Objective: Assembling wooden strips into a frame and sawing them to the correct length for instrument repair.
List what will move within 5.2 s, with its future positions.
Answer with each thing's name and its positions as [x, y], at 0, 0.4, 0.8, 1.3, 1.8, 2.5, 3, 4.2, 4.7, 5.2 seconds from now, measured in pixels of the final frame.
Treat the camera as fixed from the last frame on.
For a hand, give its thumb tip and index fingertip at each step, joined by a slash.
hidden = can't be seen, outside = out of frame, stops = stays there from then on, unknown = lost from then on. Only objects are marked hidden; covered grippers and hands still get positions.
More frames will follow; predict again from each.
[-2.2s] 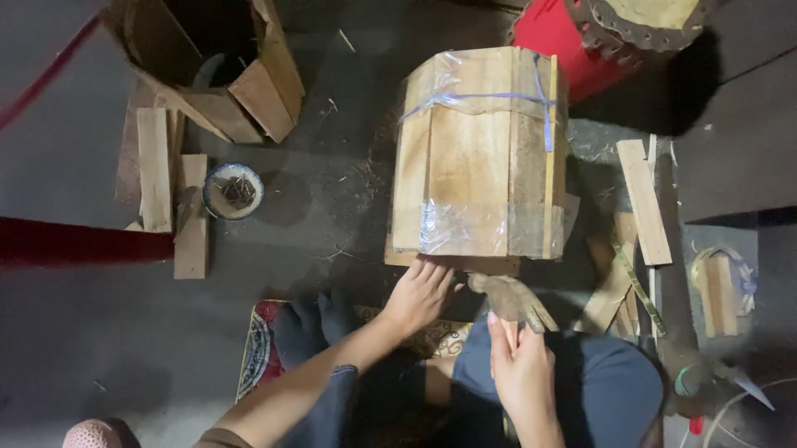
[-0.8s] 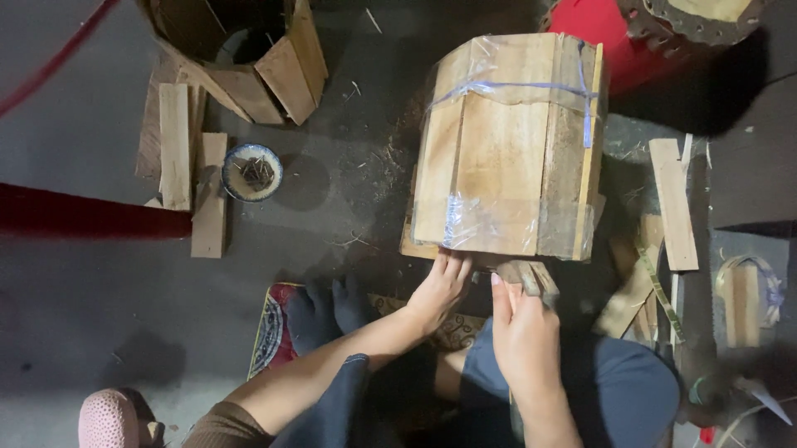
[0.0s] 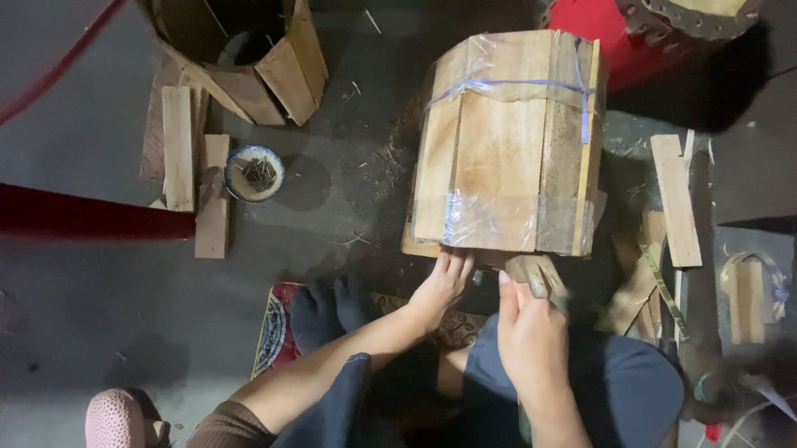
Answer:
claw hammer: [528, 291] [524, 290] [520, 289] [522, 293] [525, 291] [517, 290] [522, 290] [518, 342] [544, 306] [542, 305]
left hand: [452, 285]/[465, 249] [453, 284]/[465, 250] [455, 284]/[466, 251] [455, 286]/[467, 253] [454, 287]/[467, 256] [454, 286]/[468, 251] [455, 286]/[467, 254] [461, 283]/[466, 253] [461, 284]/[469, 256] [484, 287]/[467, 254]
right hand: [504, 284]/[510, 277] [502, 285]/[502, 288] [499, 284]/[497, 289] [500, 290]/[501, 283] [502, 289]/[502, 290] [497, 285]/[497, 291] [500, 285]/[500, 287] [504, 345]/[497, 350] [526, 313]/[532, 314] [525, 308]/[531, 308]

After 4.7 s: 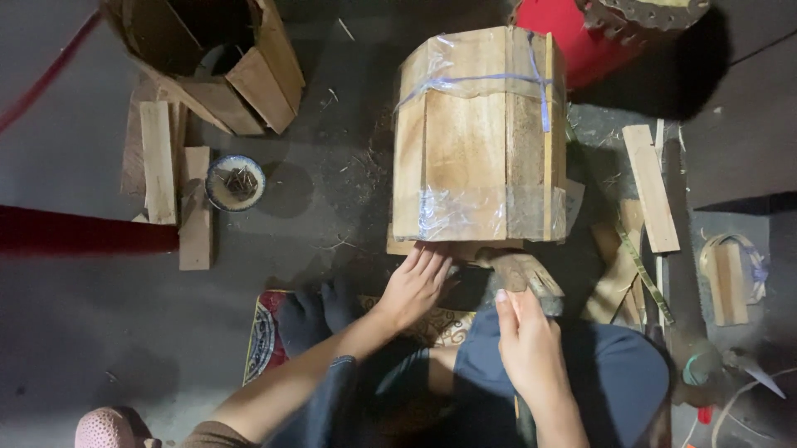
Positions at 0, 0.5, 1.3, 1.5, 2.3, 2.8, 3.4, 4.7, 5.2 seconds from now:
claw hammer: [519, 296] [518, 295] [490, 280] [490, 278] [499, 278] [500, 280] [497, 282] [503, 300] [499, 293]
left hand: [440, 281]/[446, 252] [463, 282]/[444, 250] [447, 273]/[448, 239] [454, 275]/[448, 240] [453, 271]/[447, 240] [450, 272]/[447, 239] [435, 287]/[435, 251] [430, 278]/[432, 248] [431, 272]/[437, 245]
right hand: [502, 304]/[509, 305] [501, 299]/[508, 299] [468, 277]/[474, 274] [471, 280]/[478, 279] [479, 276]/[484, 277] [479, 286]/[481, 287] [476, 288]/[477, 285] [488, 304]/[496, 314] [480, 294]/[488, 303]

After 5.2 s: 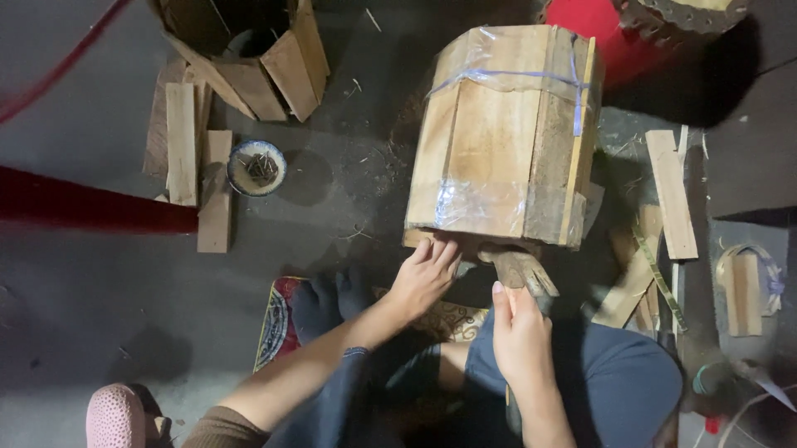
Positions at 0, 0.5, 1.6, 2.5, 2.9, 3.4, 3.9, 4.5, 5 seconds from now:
claw hammer: [517, 292] [508, 279] [517, 284] [503, 283] [504, 281] [511, 279] [516, 276] [510, 275] [505, 275]
left hand: [447, 268]/[455, 241] [448, 270]/[453, 257] [445, 282]/[457, 251] [454, 283]/[464, 247] [456, 278]/[463, 246] [453, 274]/[467, 254] [455, 276]/[464, 242] [456, 274]/[464, 245] [450, 275]/[468, 253]
right hand: [498, 292]/[504, 303] [487, 269]/[490, 283] [496, 279]/[501, 283] [484, 281]/[487, 284] [485, 277]/[488, 279] [492, 267]/[492, 279] [495, 275]/[496, 280] [488, 271]/[488, 282] [484, 264]/[485, 273]

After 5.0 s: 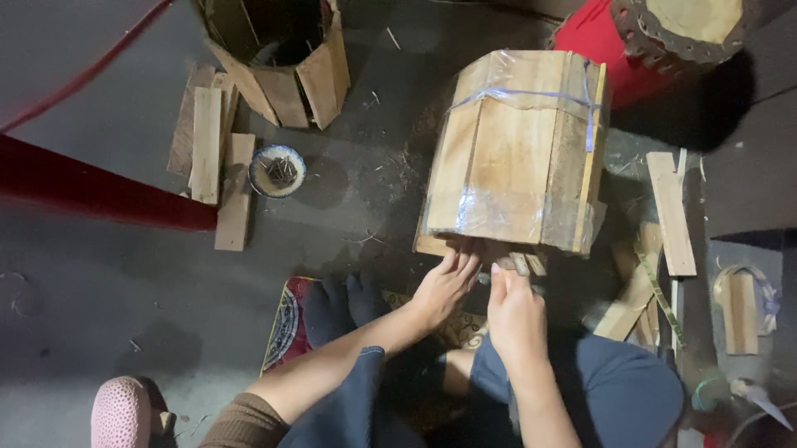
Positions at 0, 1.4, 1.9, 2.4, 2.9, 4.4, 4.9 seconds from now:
claw hammer: [516, 281] [526, 309] [518, 285] [519, 289] [524, 286] [535, 288] [528, 289]
left hand: [459, 281]/[477, 261] [449, 292]/[462, 262] [461, 282]/[468, 262] [462, 280]/[467, 266] [444, 243]/[422, 192] [439, 239]/[426, 190] [439, 239]/[425, 191]
right hand: [496, 270]/[496, 279] [510, 309]/[514, 318] [500, 271]/[499, 286] [501, 273]/[499, 287] [502, 269]/[503, 287] [512, 287]/[512, 298] [507, 290]/[508, 290]

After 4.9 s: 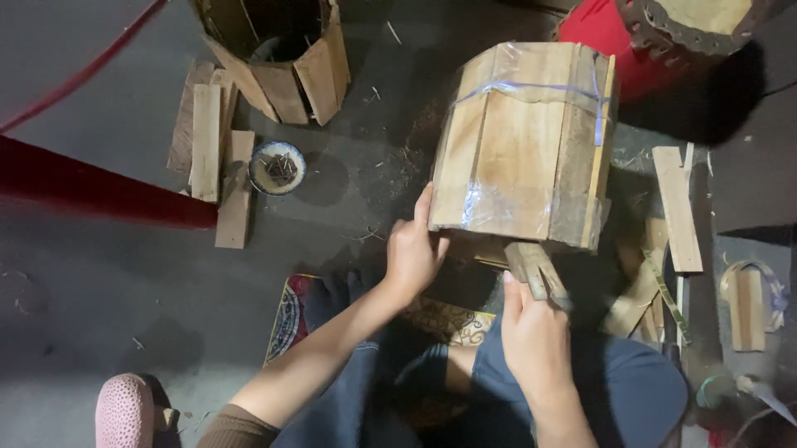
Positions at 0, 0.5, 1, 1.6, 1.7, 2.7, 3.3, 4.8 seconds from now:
taped wooden stave drum shell: [523, 148] [524, 147] [524, 146] [523, 145] [525, 147] [527, 151] [478, 130] outside
claw hammer: [532, 284] [527, 286] [527, 284] [521, 285] [532, 295] [514, 342] [565, 369] [565, 369]
left hand: [440, 234]/[426, 185] [440, 236]/[426, 186] [440, 234]/[425, 185] [440, 235]/[426, 184] [439, 237]/[426, 185] [447, 226]/[429, 159] [432, 205]/[433, 200] [412, 46]/[407, 58]
right hand: [510, 285]/[511, 285] [505, 290]/[514, 271] [507, 283]/[518, 274] [503, 283]/[503, 293] [515, 300]/[513, 302] [506, 355]/[521, 334] [567, 339]/[593, 305] unknown

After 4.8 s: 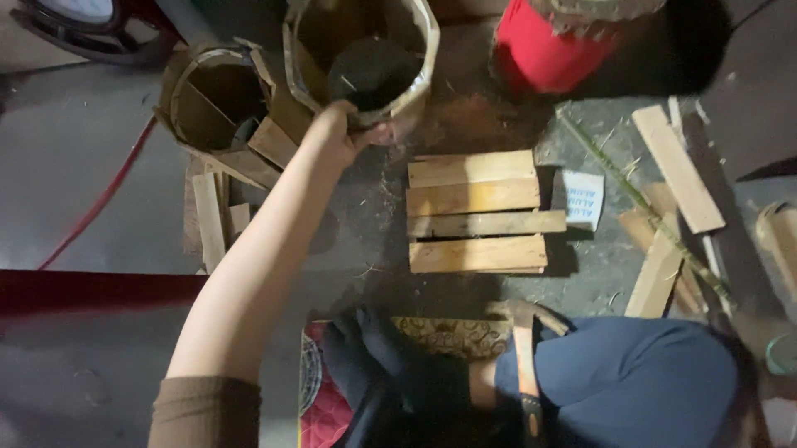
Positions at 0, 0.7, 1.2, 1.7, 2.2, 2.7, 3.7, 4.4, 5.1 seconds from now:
taped wooden stave drum shell: [361, 62] [337, 52] stops
claw hammer: [526, 361] [526, 361] [513, 351] [528, 354] [656, 326] [608, 198] [594, 189] [606, 197] [606, 197]
left hand: [350, 106]/[353, 116] [400, 160]/[407, 178] [395, 359]/[383, 377] [381, 349]/[395, 330] [383, 357]/[396, 335] [384, 361]/[389, 340] [278, 245]/[223, 216] unknown

